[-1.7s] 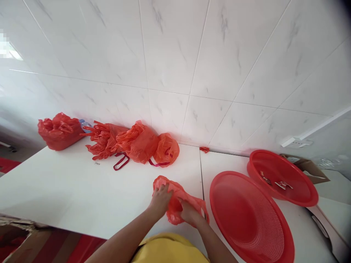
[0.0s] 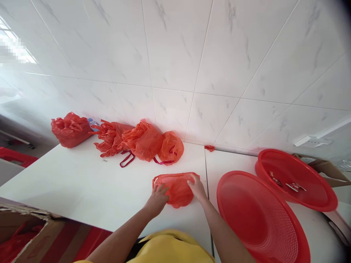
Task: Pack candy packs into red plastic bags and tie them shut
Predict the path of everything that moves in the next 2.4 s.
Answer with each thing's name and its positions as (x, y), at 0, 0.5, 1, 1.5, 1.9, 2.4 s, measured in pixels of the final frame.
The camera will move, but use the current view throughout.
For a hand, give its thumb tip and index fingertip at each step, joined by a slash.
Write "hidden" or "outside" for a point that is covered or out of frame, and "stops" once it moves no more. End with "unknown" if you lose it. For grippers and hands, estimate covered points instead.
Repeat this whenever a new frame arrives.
left hand: (165, 200)/(168, 202) (166, 206)/(171, 197) (155, 185)/(149, 175) (147, 195)/(135, 184) stops
right hand: (189, 180)/(190, 174) (186, 207)/(182, 196) (204, 223)/(201, 219) (205, 221)/(203, 219) stops

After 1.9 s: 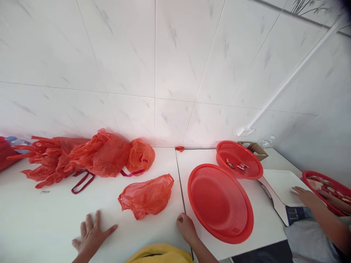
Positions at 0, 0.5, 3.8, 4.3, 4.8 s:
left hand: (113, 222)/(97, 212) (113, 223)/(97, 214) (124, 186)/(121, 185) (124, 194)/(118, 197) (127, 195)/(122, 193)
right hand: (180, 224)/(178, 223) (179, 223)/(179, 225) (180, 217)/(182, 218) (190, 207)/(185, 208) unknown

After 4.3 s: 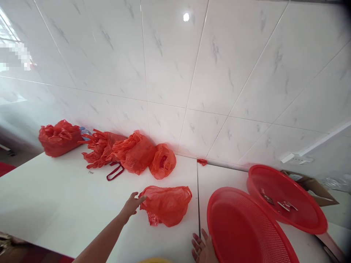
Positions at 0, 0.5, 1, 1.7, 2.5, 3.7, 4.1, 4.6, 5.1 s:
red plastic bag: (166, 205) (165, 205) (162, 203) (163, 206) (163, 204) (156, 210) (158, 212) (161, 213) (164, 202)
red plastic colander basket: (286, 199) (286, 199) (286, 199) (284, 196) hidden (213, 192) (213, 193) (228, 236) (234, 247)
red plastic colander basket: (250, 229) (250, 229) (250, 229) (250, 229) (250, 229) (302, 262) (290, 223) stops
bunch of wrapped candy packs: (279, 203) (279, 203) (279, 203) (279, 203) (279, 203) (279, 203) (279, 203) (279, 203) (225, 241)
left hand: (145, 193)/(139, 194) (146, 195)/(143, 191) (146, 194)/(143, 188) (145, 191)/(142, 188) (144, 193)/(142, 191) (137, 199)/(136, 195) (142, 197)/(140, 197) (148, 189)/(145, 190) (147, 192)/(144, 192)

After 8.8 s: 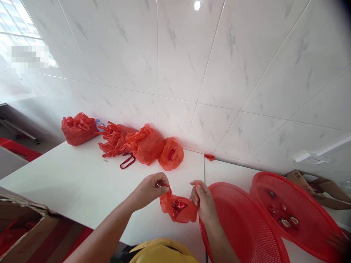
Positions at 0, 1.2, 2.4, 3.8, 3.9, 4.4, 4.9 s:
red plastic bag: (179, 207) (177, 217) (176, 203) hidden hidden hidden hidden
left hand: (167, 188)/(167, 187) (175, 193)/(173, 194) (168, 217)/(170, 193) (126, 201)/(118, 195) (137, 206)/(130, 195) (137, 222)/(135, 194) (139, 224)/(135, 193)
right hand: (195, 186)/(192, 184) (180, 199)/(178, 190) (189, 194)/(187, 187) (170, 228)/(166, 225) (174, 230)/(171, 220) (183, 239)/(184, 216) (184, 239)/(184, 216)

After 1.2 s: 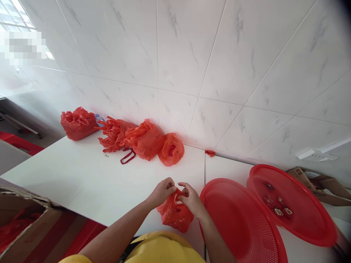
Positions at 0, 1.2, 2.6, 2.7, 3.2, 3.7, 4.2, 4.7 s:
red plastic bag: (176, 213) (176, 199) hidden hidden hidden hidden hidden hidden
left hand: (174, 189)/(173, 190) (168, 212)/(170, 189) (127, 196)/(118, 190) (137, 201)/(130, 190) (138, 216)/(135, 189) (139, 217)/(136, 188) stops
right hand: (180, 195)/(178, 186) (188, 190)/(187, 184) (170, 223)/(166, 220) (173, 224)/(171, 215) (183, 232)/(183, 211) stops

